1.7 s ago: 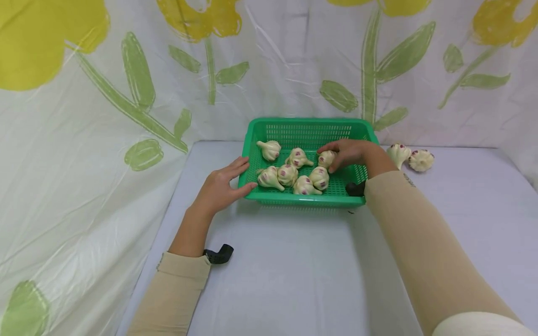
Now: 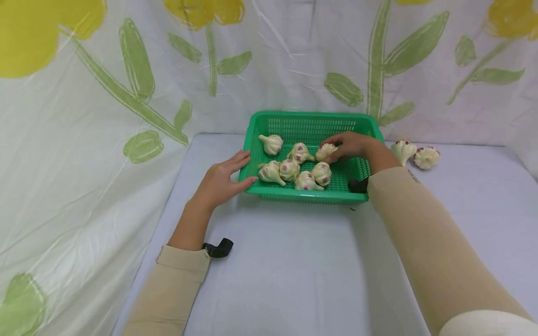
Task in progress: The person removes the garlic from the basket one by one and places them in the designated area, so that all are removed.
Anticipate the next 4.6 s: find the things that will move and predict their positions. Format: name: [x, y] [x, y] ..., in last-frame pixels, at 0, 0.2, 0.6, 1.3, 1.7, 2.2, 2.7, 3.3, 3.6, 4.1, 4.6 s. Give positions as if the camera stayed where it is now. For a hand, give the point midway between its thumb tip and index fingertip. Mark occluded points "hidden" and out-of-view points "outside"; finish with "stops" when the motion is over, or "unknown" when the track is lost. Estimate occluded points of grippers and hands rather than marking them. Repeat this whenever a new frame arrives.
white garlic bulb with purple spots: [327, 152] [326, 152] [326, 152] [325, 151] [326, 151] [324, 148] [321, 140] [323, 127] [326, 116] [344, 105] [380, 108]
right hand: [320, 154] [320, 153] [319, 151] [319, 151] [319, 150] [318, 147] [318, 138] [317, 124] [321, 113] [340, 101] [376, 105]

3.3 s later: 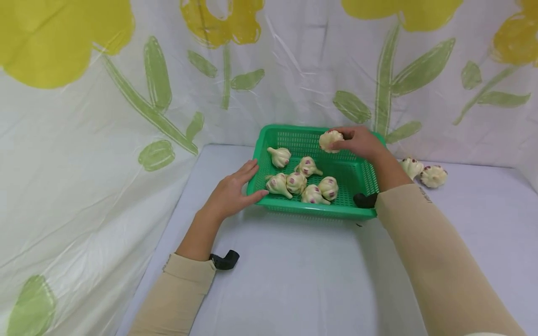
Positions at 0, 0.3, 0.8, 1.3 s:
white garlic bulb with purple spots: [331, 141] [334, 130] [353, 121] [388, 125]
right hand: [325, 138] [329, 127] [348, 117] [384, 122]

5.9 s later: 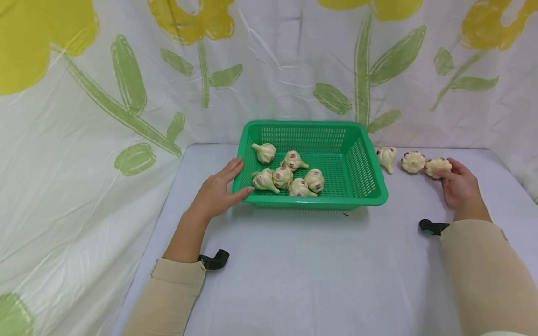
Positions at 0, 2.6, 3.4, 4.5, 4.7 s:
right hand: [436, 162] [418, 130] [353, 141] [313, 161] [313, 164]

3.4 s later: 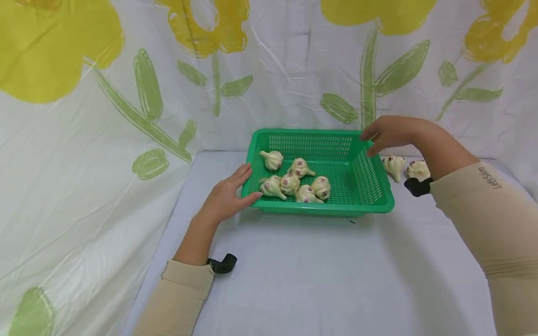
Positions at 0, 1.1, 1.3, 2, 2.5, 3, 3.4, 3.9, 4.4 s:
right hand: [359, 149] [319, 168] [319, 171] [318, 178] [316, 185] stops

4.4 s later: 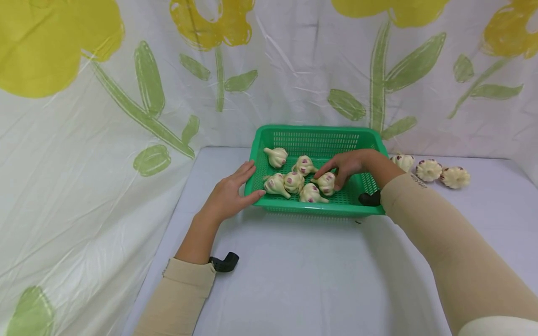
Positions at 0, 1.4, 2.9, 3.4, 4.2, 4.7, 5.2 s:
white garlic bulb with purple spots: [326, 183] [327, 180] [324, 175] [323, 173] [323, 166] [321, 158] [323, 151]
right hand: [322, 184] [321, 181] [317, 174] [317, 173] [317, 165] [316, 156] [319, 149]

